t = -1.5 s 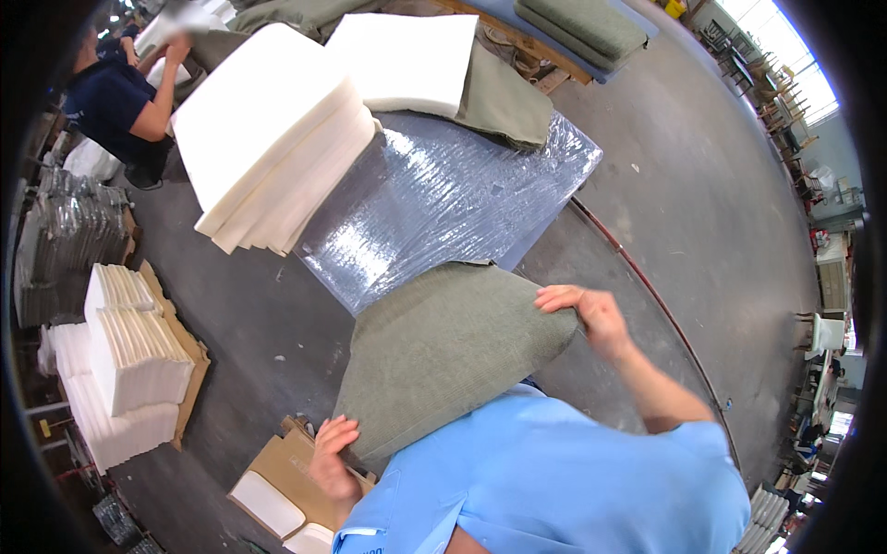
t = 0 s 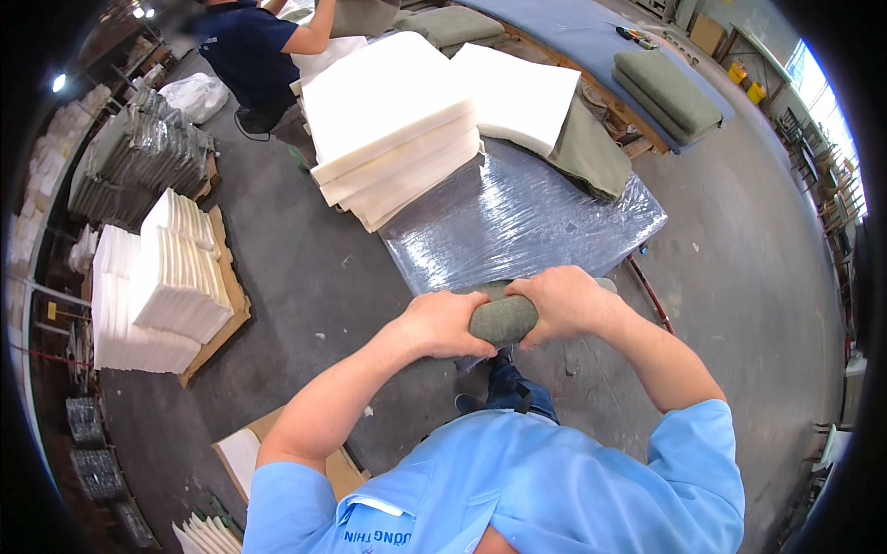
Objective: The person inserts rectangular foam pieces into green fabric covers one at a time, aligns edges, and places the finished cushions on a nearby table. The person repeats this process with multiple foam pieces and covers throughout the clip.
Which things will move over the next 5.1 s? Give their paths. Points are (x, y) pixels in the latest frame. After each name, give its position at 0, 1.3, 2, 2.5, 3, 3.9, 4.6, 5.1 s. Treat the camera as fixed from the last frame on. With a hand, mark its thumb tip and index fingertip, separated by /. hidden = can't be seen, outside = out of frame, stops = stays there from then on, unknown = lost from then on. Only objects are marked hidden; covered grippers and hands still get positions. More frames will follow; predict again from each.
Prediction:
green fabric-covered foam cushion: (503, 316) (487, 291) (506, 271) (508, 192) (467, 341) (439, 365) (445, 366) (450, 371)
left hand: (492, 355)/(485, 306) (391, 303)/(380, 286) (497, 244)/(491, 207) (456, 194)/(423, 150) (359, 287)/(372, 277) (427, 273)/(430, 263) (462, 280)/(460, 276) (471, 278)/(464, 278)
right hand: (531, 347)/(524, 299) (607, 240)/(573, 242) (529, 332)/(524, 339) (548, 301)/(514, 292) (556, 361)/(539, 358) (484, 296)/(488, 292) (487, 288)/(492, 283) (501, 286)/(509, 296)

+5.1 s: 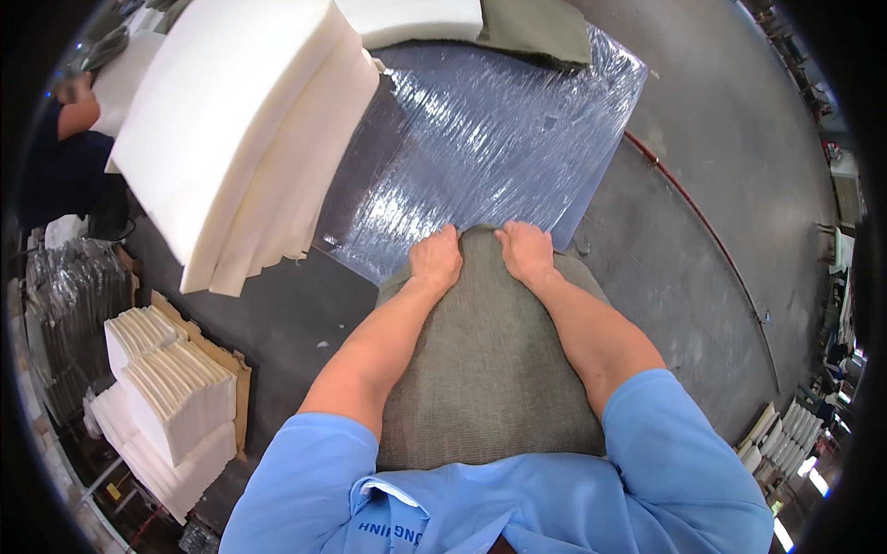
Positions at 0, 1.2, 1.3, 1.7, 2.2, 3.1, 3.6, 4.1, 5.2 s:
green fabric-covered foam cushion: (488, 360) (485, 356) (486, 352) (493, 353) (482, 337) (487, 342) (476, 327) (480, 329) (494, 362)
left hand: (454, 238)/(445, 240) (437, 239)/(421, 239) (435, 238)/(418, 238) (415, 353)/(414, 322) (423, 286)/(422, 269) (475, 403)/(468, 356) (453, 314)/(439, 282) (436, 329)/(422, 287) (411, 288)/(382, 297)
right hand: (497, 232)/(509, 236) (525, 229)/(534, 231) (527, 232)/(534, 224) (563, 399)/(558, 348) (552, 307)/(549, 271) (529, 386)/(513, 339) (513, 320)/(509, 282) (536, 312)/(544, 259) (555, 283)/(582, 283)

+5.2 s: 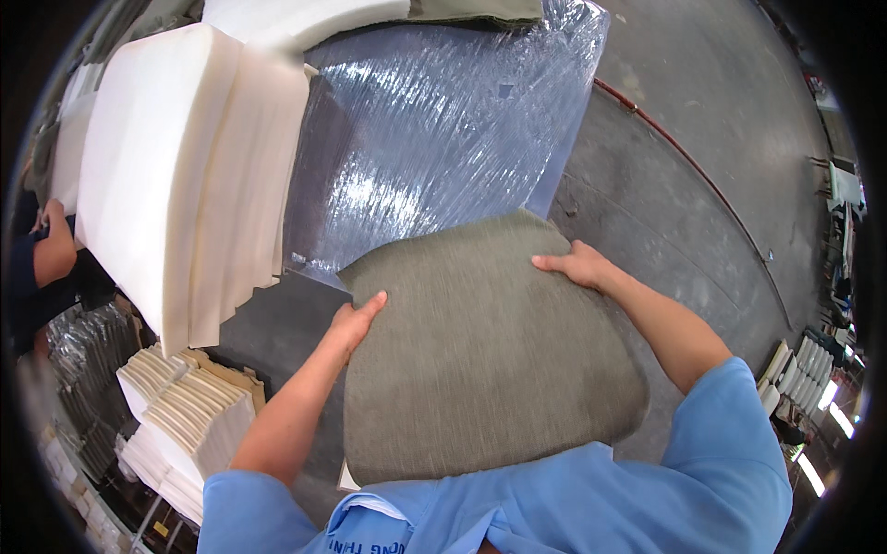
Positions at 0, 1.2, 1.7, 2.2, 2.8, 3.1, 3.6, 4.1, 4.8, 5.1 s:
green fabric-covered foam cushion: (482, 353) (494, 328) (568, 355) (622, 322) (619, 282) (611, 288) (634, 291) (626, 286) (537, 289) (623, 276)
left hand: (386, 293)/(362, 304) (237, 366)/(276, 332) (535, 403)/(579, 349) (598, 360)/(643, 289) (602, 361)/(630, 271) (604, 364)/(631, 268) (601, 367)/(618, 268) (639, 366)/(610, 267) (563, 228)/(540, 220) (657, 188)/(632, 179)
right hand: (533, 263)/(565, 254) (696, 271)/(617, 259) (662, 327)/(650, 248) (641, 350)/(653, 280) (634, 320)/(634, 283) (625, 281)/(611, 263) (680, 326)/(633, 274) (644, 262)/(611, 253) (608, 246)/(581, 224) (657, 296)/(623, 248)

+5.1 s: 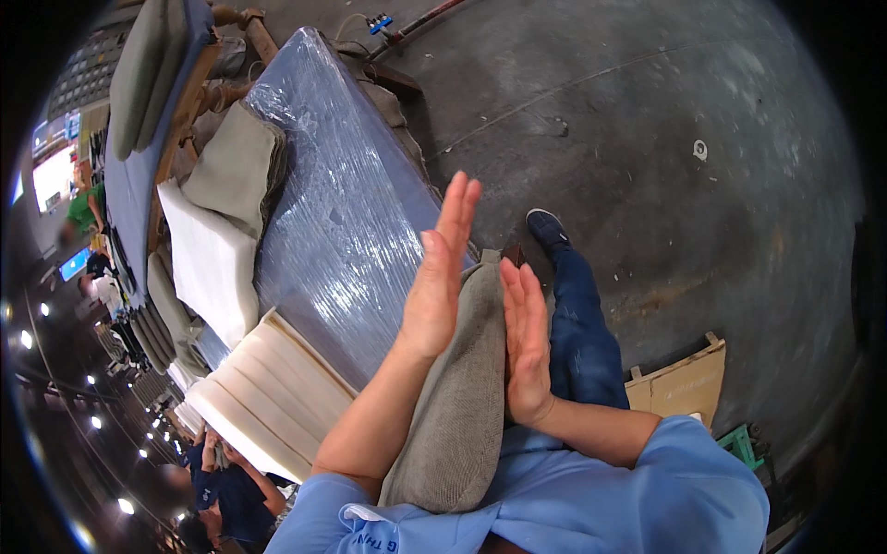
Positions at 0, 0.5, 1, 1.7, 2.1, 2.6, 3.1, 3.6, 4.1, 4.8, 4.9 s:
green fabric-covered foam cushion: (457, 391) (450, 390) (458, 389) (425, 396) (459, 394) (469, 387) (471, 373) (499, 364) (502, 358) (466, 392) (471, 397)
left hand: (427, 236)/(456, 184) (424, 270)/(439, 212) (459, 242)/(473, 209) (368, 358)/(415, 254) (453, 320)/(459, 299) (464, 276)/(443, 265) (451, 275)/(444, 259) (492, 293)/(476, 294) (486, 302)/(474, 288) (529, 297)/(514, 290) (527, 288)/(514, 284)
right hand: (544, 359)/(526, 265) (530, 353)/(510, 251) unknown

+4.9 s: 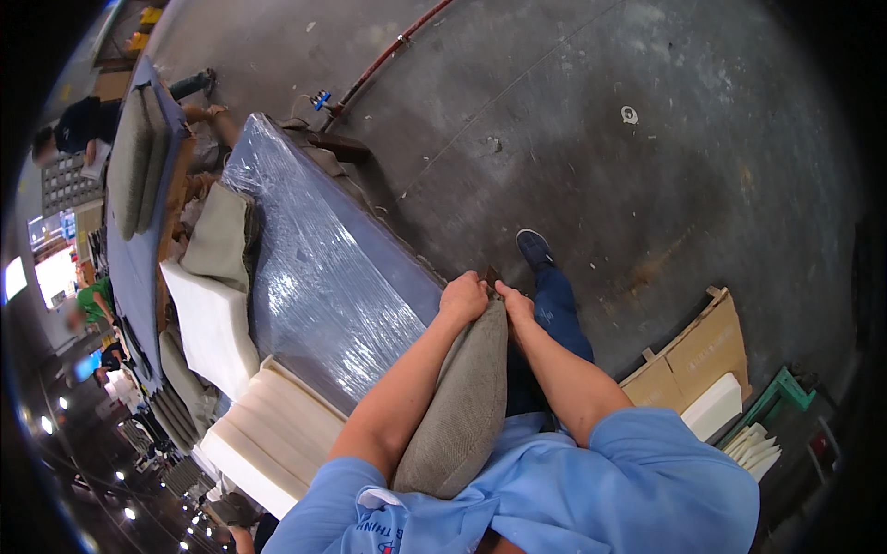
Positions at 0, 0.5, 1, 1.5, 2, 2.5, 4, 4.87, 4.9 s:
green fabric-covered foam cushion: (462, 402) (489, 411) (537, 413) (504, 406) (469, 397) (468, 374) (436, 427) (346, 459) (344, 463)
left hand: (485, 281)/(475, 282) (499, 274)/(488, 276) (506, 258)/(499, 258) (506, 257)/(496, 256) (493, 255)/(483, 249) (500, 465)/(502, 397) (409, 469)/(405, 459) (325, 470)/(316, 465) (326, 462)/(317, 460)
right hand: (497, 277)/(497, 292) (502, 277)/(495, 294) (508, 284)/(516, 294) (503, 283)/(508, 282) (493, 286)/(501, 291) (489, 285)/(499, 290) (390, 316)/(417, 347) (291, 466)/(313, 456) (287, 474)/(315, 466)

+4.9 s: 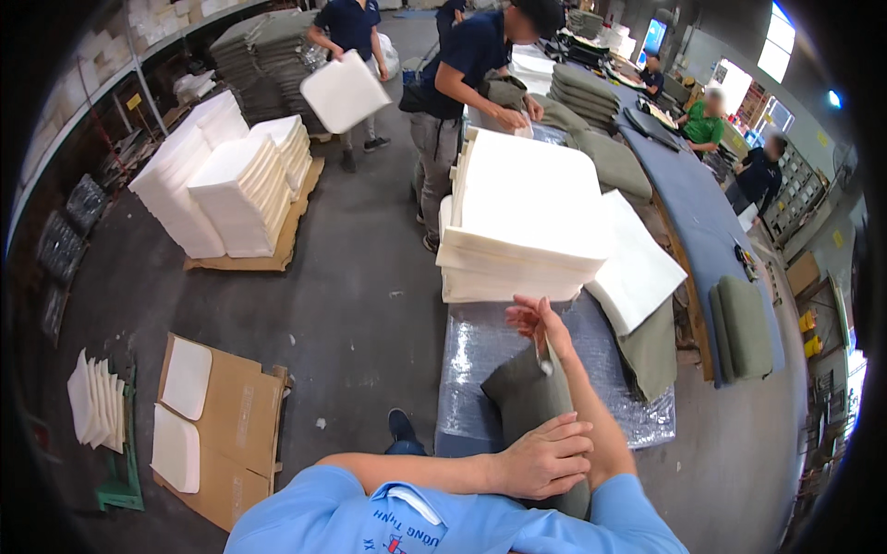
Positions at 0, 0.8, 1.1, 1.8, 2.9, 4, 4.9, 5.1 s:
green fabric-covered foam cushion: (535, 409) (524, 416) (519, 392) (526, 376) (520, 376) (478, 392) (511, 364) (492, 367)
left hand: (576, 473)/(580, 467) (543, 350)/(536, 350) (509, 330)/(502, 317) (486, 341)/(478, 327) (474, 282)/(471, 288) (445, 231)/(451, 256) (476, 255)/(497, 265) (506, 245)/(511, 253)
right hand: (543, 294)/(514, 298) (537, 269)/(499, 286) (515, 279)/(487, 300) (506, 282)/(506, 295) (481, 246)/(496, 263) (486, 273)/(471, 290) (526, 246)/(514, 259) (537, 231)/(524, 249)

